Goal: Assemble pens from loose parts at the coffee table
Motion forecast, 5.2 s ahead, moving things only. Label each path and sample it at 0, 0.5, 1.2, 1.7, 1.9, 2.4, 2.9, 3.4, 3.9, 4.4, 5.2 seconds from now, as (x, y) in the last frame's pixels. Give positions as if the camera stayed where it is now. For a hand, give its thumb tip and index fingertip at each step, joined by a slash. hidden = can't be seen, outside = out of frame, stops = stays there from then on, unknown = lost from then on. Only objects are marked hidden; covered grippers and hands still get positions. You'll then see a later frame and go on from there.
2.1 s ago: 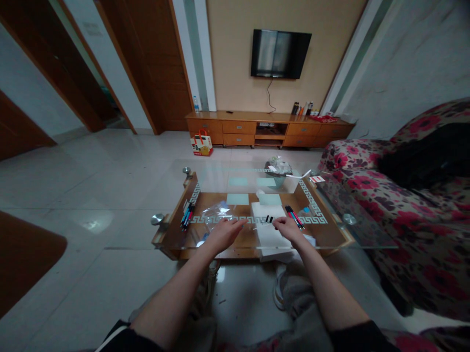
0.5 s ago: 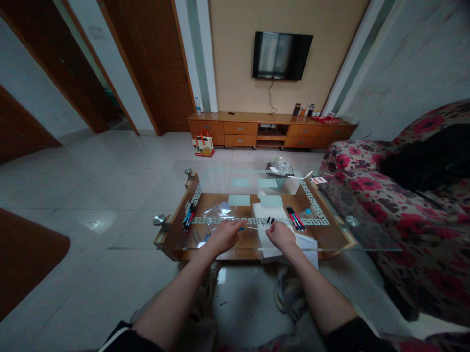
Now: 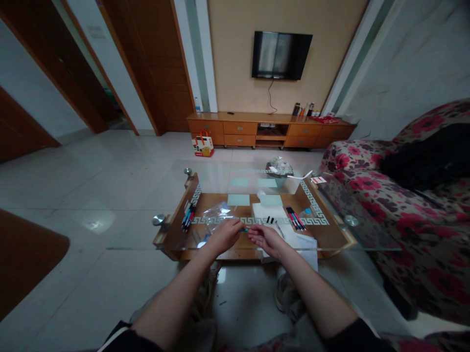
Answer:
blue and black pen barrel: (245, 230) (246, 228) (247, 225) (253, 219) (252, 221) (253, 232) (250, 234) stops
left hand: (238, 232)/(244, 231) (245, 231)/(250, 231) (248, 227)/(250, 224) (257, 222)/(253, 221) (253, 226)/(252, 225) (251, 236)/(254, 234) (248, 239)/(249, 233) (243, 243)/(245, 233) (241, 242)/(244, 233) (242, 240)/(244, 234) (242, 235)/(246, 235)
right hand: (256, 226)/(252, 227) (253, 230)/(249, 231) (262, 231)/(258, 222) (269, 229)/(273, 221) (272, 231)/(276, 224) (280, 231)/(279, 227) (283, 222)/(281, 225) (281, 230)/(278, 227) (282, 227)/(277, 225) (278, 230)/(276, 228) (274, 218)/(274, 218)

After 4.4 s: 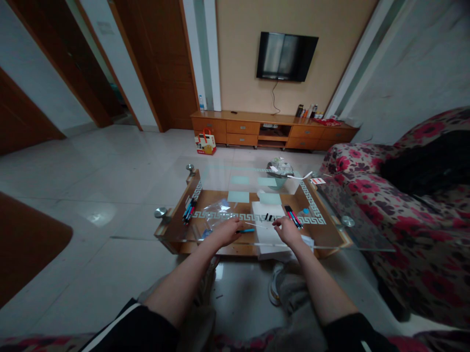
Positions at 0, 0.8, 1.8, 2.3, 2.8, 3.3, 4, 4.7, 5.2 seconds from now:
blue and black pen barrel: (247, 231) (247, 228) (255, 225) (254, 224) (242, 217) stops
left hand: (240, 235)/(243, 230) (241, 230)/(244, 230) (255, 233)/(255, 231) (254, 231)/(254, 229) (247, 223)/(245, 221) stops
right hand: (276, 227)/(274, 225) (273, 215)/(272, 215) (264, 214)/(263, 213) (263, 215)/(260, 215) (271, 216)/(269, 215) (268, 230)/(265, 228) (268, 229)/(267, 230) (268, 229)/(268, 231) (265, 221)/(263, 221)

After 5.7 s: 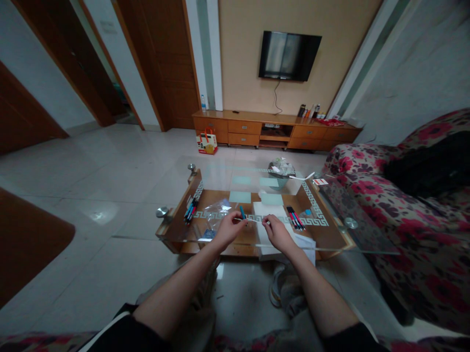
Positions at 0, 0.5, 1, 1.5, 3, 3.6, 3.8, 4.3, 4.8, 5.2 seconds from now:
blue and black pen barrel: (243, 214) (243, 213) (248, 218) (252, 225) (254, 228) stops
thin white pen refill: (253, 220) (254, 219) (259, 218) (264, 216) (263, 219) (261, 221) stops
left hand: (248, 220)/(246, 220) (248, 219)/(247, 218) (254, 225)/(253, 226) (254, 234)/(252, 233) (255, 234)/(253, 238) (253, 232)/(251, 238) (254, 232)/(251, 238) (256, 234)/(253, 238) stops
right hand: (265, 224)/(263, 224) (262, 221)/(263, 217) (266, 216)/(263, 216) (273, 212)/(272, 211) (266, 215)/(264, 219) (265, 218)/(263, 223) (264, 218)/(262, 223) stops

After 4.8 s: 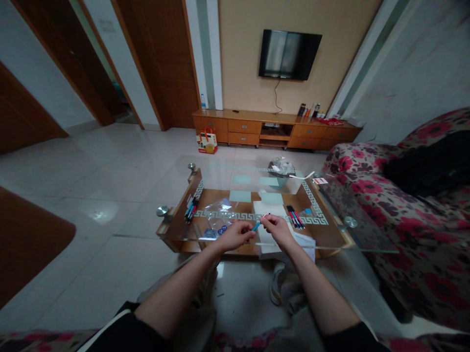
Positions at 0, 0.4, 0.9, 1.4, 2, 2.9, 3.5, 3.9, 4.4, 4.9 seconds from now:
blue and black pen barrel: (255, 228) (255, 229) (254, 229) (253, 229) (254, 229) (250, 238) (250, 240) (249, 239) (248, 232) (248, 232)
thin white pen refill: (260, 221) (260, 221) (260, 221) (260, 221) (259, 221) (257, 225) (256, 224) (254, 224) (249, 216) (249, 216)
left hand: (258, 234)/(254, 238) (257, 235)/(254, 237) (257, 235)/(254, 237) (256, 235)/(253, 238) (257, 235)/(254, 238) (256, 236)/(254, 233) (257, 239)/(260, 223) (257, 236)/(258, 225) (255, 230)/(252, 222) (254, 229)/(251, 223)
right hand: (262, 219)/(261, 223) (262, 219)/(261, 223) (262, 218)/(261, 222) (262, 218)/(261, 222) (261, 219)/(260, 222) (256, 224)/(256, 228) (254, 226)/(256, 230) (253, 228)/(254, 229) (282, 211)/(279, 210) (273, 218)/(269, 215)

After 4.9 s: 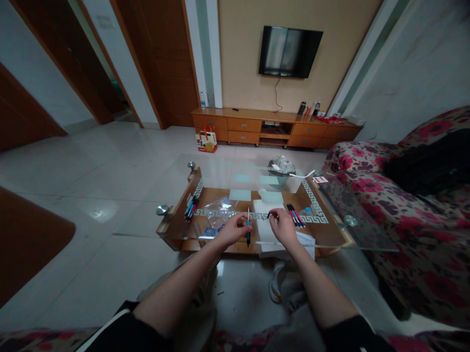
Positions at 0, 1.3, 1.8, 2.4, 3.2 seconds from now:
thin white pen refill: (249, 214) (249, 215) (250, 215) (254, 221) (255, 224)
left hand: (255, 228)/(251, 221) (255, 229)/(251, 222) (254, 230)/(251, 222) (254, 234)/(256, 227) (254, 236)/(258, 231)
right hand: (273, 217)/(270, 213) (261, 230)/(260, 228) (261, 233)/(260, 231) (261, 218)/(262, 216) (262, 218)/(260, 214)

